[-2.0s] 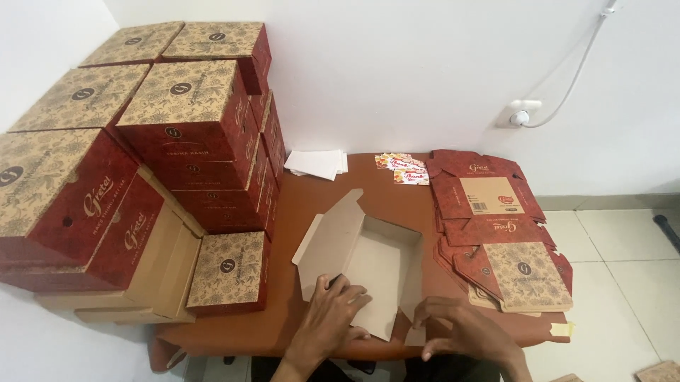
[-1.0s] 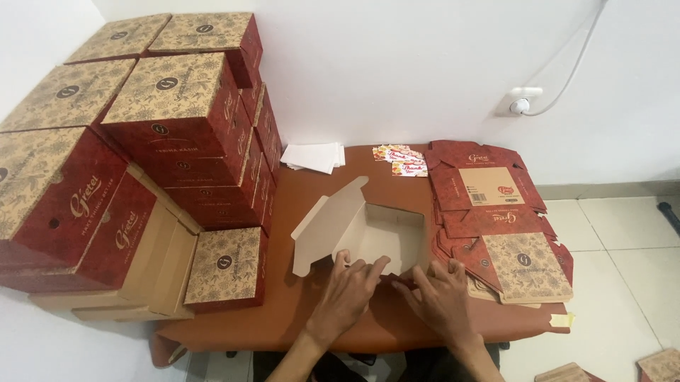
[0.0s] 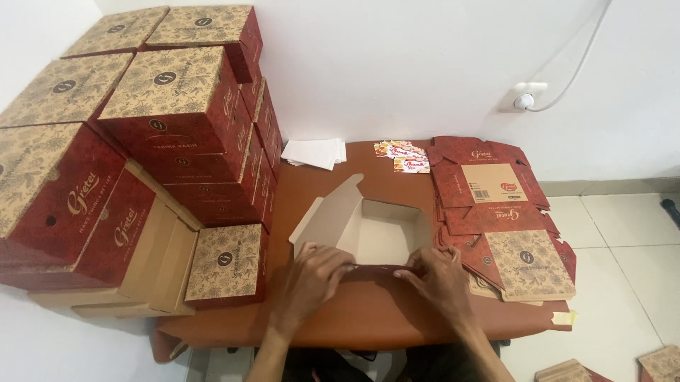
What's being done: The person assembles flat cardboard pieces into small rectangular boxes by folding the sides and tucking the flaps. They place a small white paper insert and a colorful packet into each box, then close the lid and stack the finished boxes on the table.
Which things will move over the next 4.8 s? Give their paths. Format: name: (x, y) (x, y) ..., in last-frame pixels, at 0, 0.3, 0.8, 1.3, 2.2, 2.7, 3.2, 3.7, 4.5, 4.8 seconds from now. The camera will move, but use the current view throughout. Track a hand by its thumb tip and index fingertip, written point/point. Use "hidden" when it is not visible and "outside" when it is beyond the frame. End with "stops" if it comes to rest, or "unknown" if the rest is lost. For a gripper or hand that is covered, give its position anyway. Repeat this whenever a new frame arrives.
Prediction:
small red and tan cardboard box: (377, 239) (377, 236) (368, 240) (368, 239) (358, 254) (365, 260) (366, 261) (363, 259) (359, 259) (363, 266)
colorful thank-you card: (411, 166) (411, 166) (411, 166) (411, 166) (411, 166) (406, 163) (356, 236) (348, 267) stops
white paper insert: (311, 153) (311, 153) (311, 153) (311, 153) (311, 153) (311, 153) (311, 153) (311, 153) (294, 131) (326, 220)
left hand: (353, 269)/(355, 264) (349, 261)/(350, 258) (359, 266)/(358, 265) (357, 270)/(360, 275) (314, 285)/(339, 281) (315, 283)/(339, 265) (314, 283)/(337, 265) (316, 280)/(331, 268) (313, 283)/(327, 268) (310, 288)/(330, 265)
right hand: (395, 276)/(413, 269) (398, 264)/(408, 256) (381, 280)/(386, 271) (378, 275)/(376, 268) (427, 193)/(419, 184) (425, 167)/(408, 151) (406, 234)/(372, 234) (338, 163)/(333, 150) (324, 136)/(326, 135) (380, 230)/(371, 220)

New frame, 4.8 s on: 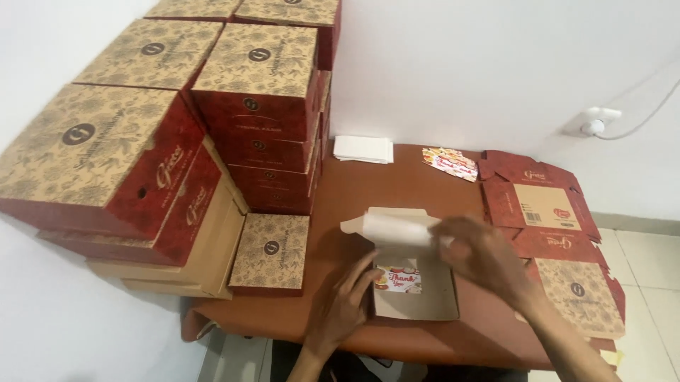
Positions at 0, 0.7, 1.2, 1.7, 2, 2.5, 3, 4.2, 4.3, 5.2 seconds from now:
small red and tan cardboard box: (412, 278) (412, 277) (415, 269) (415, 263) (417, 262) (417, 261) (420, 260) (420, 260) (419, 261) (413, 257)
white paper insert: (399, 229) (447, 290) (447, 290) (447, 290) (447, 290) (447, 290) (447, 290) hidden hidden hidden
left hand: (355, 293)/(381, 273) (355, 269)/(348, 244) (360, 220)/(348, 204) (381, 251)/(377, 233) (381, 262)/(375, 226) (376, 282)/(386, 240) (387, 277)/(386, 240) (393, 284)/(393, 247) (393, 276)/(395, 253) (388, 284)/(396, 265)
right hand: (439, 244)/(430, 232) (466, 258)/(470, 239) (498, 218)/(499, 199) (462, 260)/(467, 248) (456, 270)/(467, 244) (454, 282)/(460, 253) (462, 276)/(462, 250) (450, 302)/(437, 257) (454, 280)/(433, 260) (441, 285)/(430, 264)

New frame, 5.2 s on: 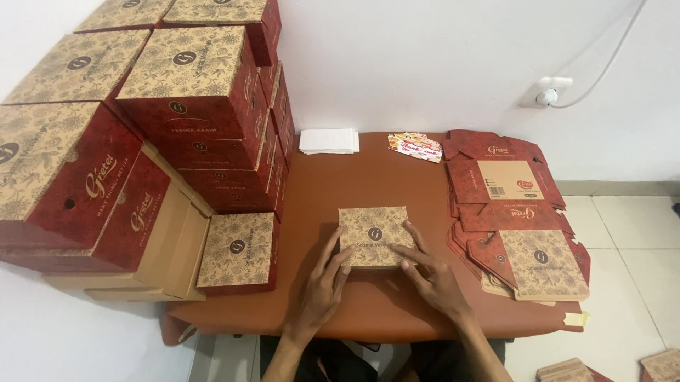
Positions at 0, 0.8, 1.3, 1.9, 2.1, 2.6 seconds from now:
small red and tan cardboard box: (375, 240) (376, 238) (376, 239) (375, 239) (372, 247) (313, 298)
left hand: (348, 268)/(358, 249) (348, 264)/(356, 248) (349, 268)/(358, 251) (354, 277)/(357, 247) (359, 289)/(352, 257) (322, 352)/(287, 335)
right hand: (402, 263)/(391, 245) (401, 262)/(391, 246) (399, 263)/(390, 246) (393, 274)/(389, 241) (395, 278)/(389, 247) (362, 317)/(347, 297)

